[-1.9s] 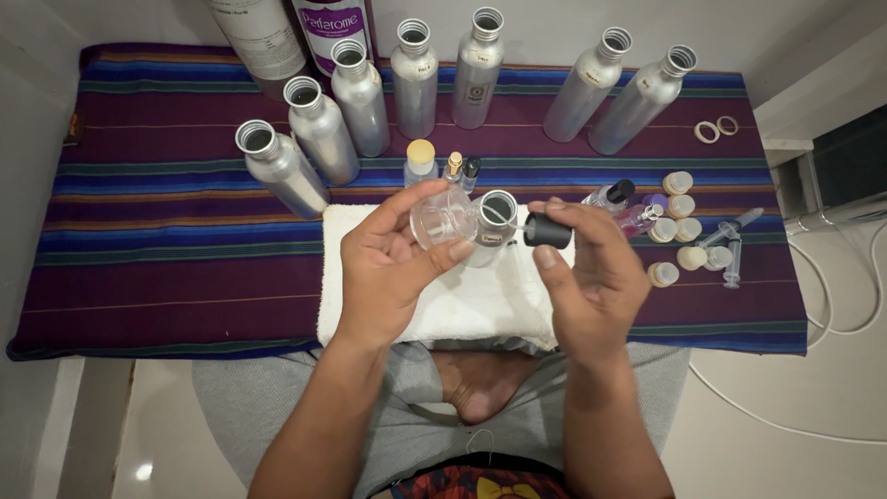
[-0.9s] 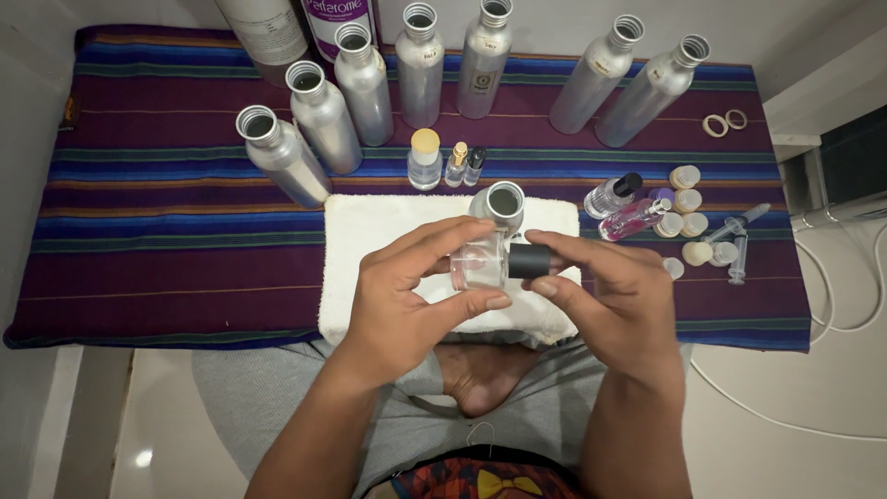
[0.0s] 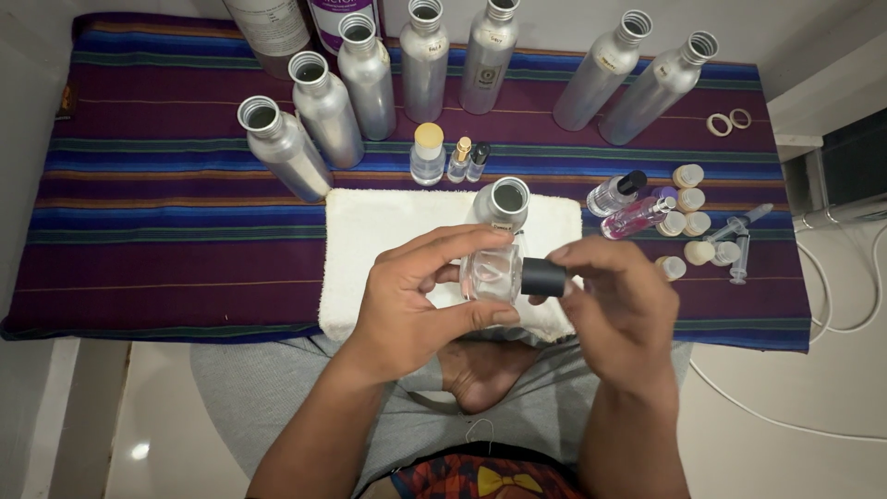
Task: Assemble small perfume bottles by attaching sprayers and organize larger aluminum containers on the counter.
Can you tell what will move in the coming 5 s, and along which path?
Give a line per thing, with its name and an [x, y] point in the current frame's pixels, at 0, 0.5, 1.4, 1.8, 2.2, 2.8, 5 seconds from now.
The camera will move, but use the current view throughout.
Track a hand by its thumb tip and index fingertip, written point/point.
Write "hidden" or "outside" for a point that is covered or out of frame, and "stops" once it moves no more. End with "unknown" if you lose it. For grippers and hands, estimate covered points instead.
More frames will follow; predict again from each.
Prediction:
round clear glass perfume bottle: [491, 274] [485, 284] [650, 269] [623, 260] stops
black sprayer cap: [543, 277] [535, 290] [694, 272] [652, 256] hidden hidden [650, 257]
aluminum bottle with small label: [502, 208] [502, 208] [502, 208] [502, 208] [500, 221] [549, 116] [556, 65]
left hand: [514, 315]/[500, 237] [505, 327]/[501, 253] [454, 258]/[438, 220] [490, 259]/[459, 203] [507, 251]/[483, 199] [489, 246]/[456, 195] unknown
right hand: [566, 285]/[565, 256] [543, 317]/[550, 276] [672, 276]/[704, 255] [632, 261]/[658, 243] [578, 265]/[606, 201] [561, 114]/[580, 86] [511, 259]/[527, 223]

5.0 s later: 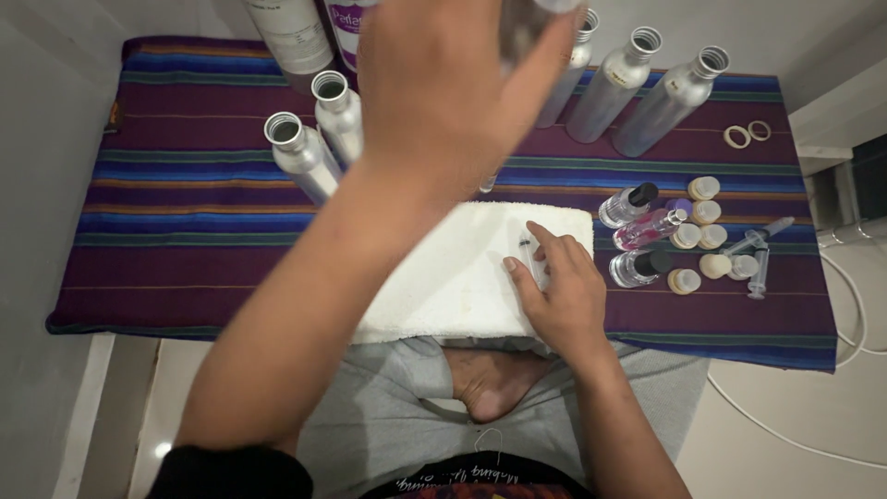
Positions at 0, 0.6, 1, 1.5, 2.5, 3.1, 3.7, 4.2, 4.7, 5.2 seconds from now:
clear glass perfume bottle: [434, 172] [434, 172] [434, 172] [435, 172] [465, 234] [455, 233] [446, 234] [443, 228] [457, 186] [472, 177]
white and gold sprayer cap: [434, 146] [434, 146] [434, 146] [444, 148] [513, 211] [593, 186] [593, 195] [543, 220] [539, 225] [534, 229]
right hand: [513, 263]/[530, 228] [525, 264]/[528, 230] [525, 257]/[530, 232] [523, 258]/[541, 225] [519, 222]/[501, 200] [592, 199]/[595, 147] [593, 196]/[606, 182] [545, 226]/[557, 212] [534, 234]/[549, 218] [530, 237]/[545, 218]

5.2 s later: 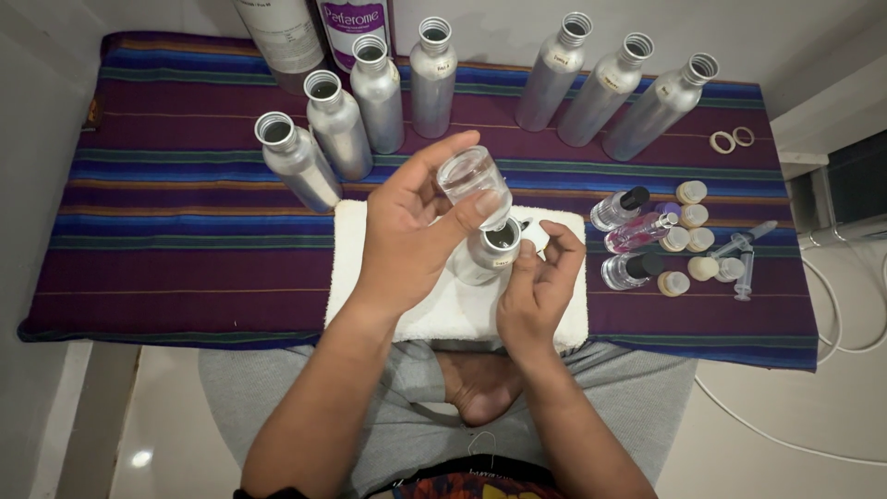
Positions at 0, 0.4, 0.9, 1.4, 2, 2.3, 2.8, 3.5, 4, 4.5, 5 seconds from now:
clear glass perfume bottle: [474, 186] [482, 182] [486, 182] [486, 183] [483, 186] [485, 185] [459, 202] [425, 267] [446, 286] [419, 263] [426, 268]
white and gold sprayer cap: [534, 237] [536, 235] [536, 237] [537, 240] [536, 242] [535, 240] [537, 242] [595, 242] [579, 276] [553, 279] [547, 275]
left hand: [494, 198]/[476, 138] [499, 196]/[482, 135] [500, 191]/[487, 133] [494, 183]/[490, 132] [493, 181]/[489, 138] [497, 183]/[492, 138] [449, 192]/[457, 165] [398, 263]/[425, 241] [449, 315]/[436, 264] [447, 273]/[415, 233] [449, 276]/[426, 239]
right hand: [529, 245]/[544, 225] [530, 246]/[549, 228] [532, 249]/[560, 220] [536, 253]/[576, 223] [537, 252]/[572, 220] [537, 253]/[568, 221] [540, 255]/[567, 222] [618, 248]/[599, 224] [612, 265]/[574, 255] [537, 267]/[562, 261] [490, 278]/[513, 203]

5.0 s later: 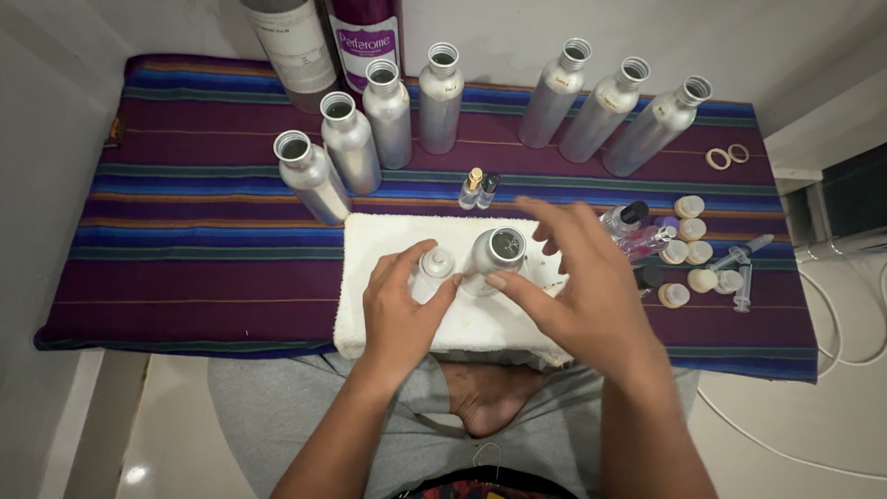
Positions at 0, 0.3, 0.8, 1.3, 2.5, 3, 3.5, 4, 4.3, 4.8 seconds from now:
aluminum bottle with dark logo: [493, 261] [493, 260] [526, 111] [504, 97] [498, 104] stops
aluminum bottle with small label: [439, 101] [439, 101] [439, 101] [439, 101] [439, 101] [439, 101] [439, 101] [453, 104] [447, 84] [456, 244]
clear glass perfume bottle: [432, 273] [433, 279] [445, 280] [445, 282] [490, 273] [497, 270] stops
left hand: [454, 280]/[433, 245] [455, 284]/[436, 248] [467, 291]/[446, 246] [465, 292]/[443, 244] [501, 288]/[484, 236] [503, 290]/[488, 236] [464, 226]/[456, 172] [461, 82]/[437, 72] [465, 69]/outside [478, 242]/[445, 185]
right hand: [495, 278]/[517, 207] [491, 260]/[503, 227] [530, 68]/[552, 46] [507, 64]/[525, 49] [529, 282]/[532, 267] [548, 285]/[555, 271] [552, 285]/[562, 270] [551, 291]/[561, 272] [552, 293]/[562, 275] [515, 306]/[557, 259]

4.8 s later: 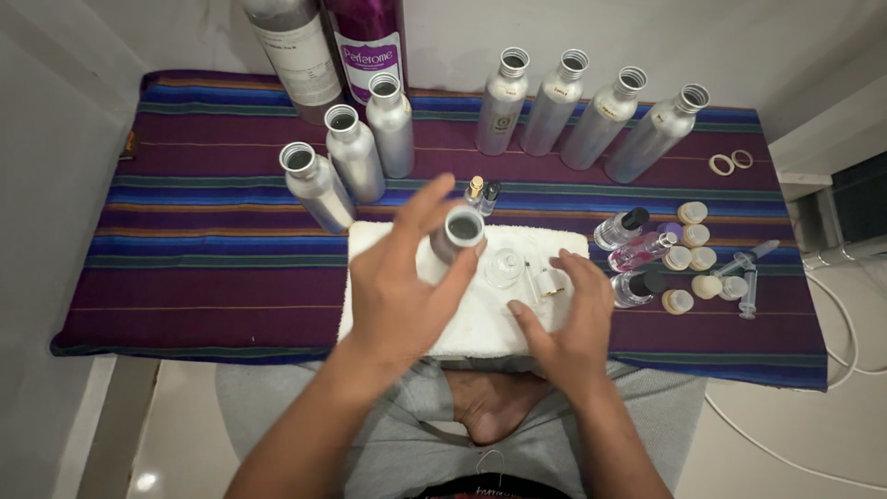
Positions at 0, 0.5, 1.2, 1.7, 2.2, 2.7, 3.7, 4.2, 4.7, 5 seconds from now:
aluminum bottle with small label: [456, 236] [473, 274] [484, 276] [483, 277] [487, 280] [485, 279] [485, 278] [480, 279] [496, 289] [495, 287]
clear glass perfume bottle: [503, 268] [510, 267] [549, 259] [548, 262] [544, 255] [540, 244] [535, 239] [573, 280] [575, 305] [576, 303]
left hand: [478, 235]/[444, 177] [491, 277]/[456, 225] [503, 303]/[471, 240] [500, 302]/[473, 237] [499, 304]/[480, 239] [499, 304]/[478, 238] [499, 305]/[476, 238] [500, 315]/[470, 240] [515, 307]/[498, 264] [505, 295]/[481, 268]
right hand: [517, 300]/[559, 254] [498, 286]/[515, 239] [531, 289]/[574, 232] [540, 290]/[549, 236] [545, 285]/[574, 225] [557, 260]/[566, 201] [545, 255]/[585, 173] [554, 307]/[576, 253] [551, 305]/[596, 283] [552, 306]/[598, 281]

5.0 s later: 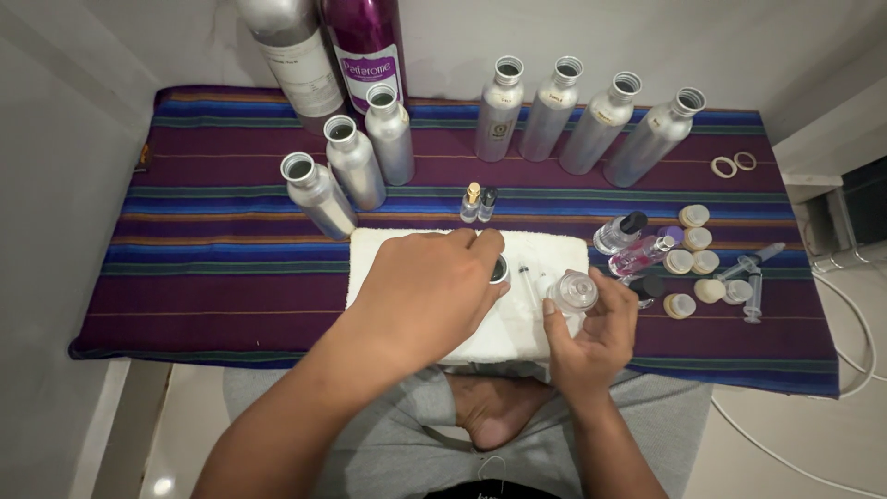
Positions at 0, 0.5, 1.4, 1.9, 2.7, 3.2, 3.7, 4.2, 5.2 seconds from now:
aluminum bottle with small label: [493, 277] [462, 128] [443, 125] [434, 111] stops
clear glass perfume bottle: [574, 294] [567, 296] [562, 294] [540, 290] [466, 269] [471, 273] [481, 281] [478, 283] [481, 289]
white and gold sprayer cap: hidden hidden hidden hidden [559, 277] [554, 284] [532, 279] [516, 281] [519, 291]
left hand: [502, 284]/[479, 258] [491, 75]/[451, 43] [455, 86]/[426, 81] [545, 324]/[533, 261] [487, 285]/[470, 240] [488, 288]/[479, 246] [493, 294]/[488, 253] [492, 297]/[493, 258] [496, 304]/[494, 266]
right hand: [552, 298]/[596, 272] [546, 301]/[586, 272] [543, 302]/[580, 274] [523, 308]/[559, 271] [546, 283]/[563, 258] [546, 288]/[554, 269] [523, 298]/[532, 269] [522, 292]/[516, 263] [533, 268]/[539, 309]

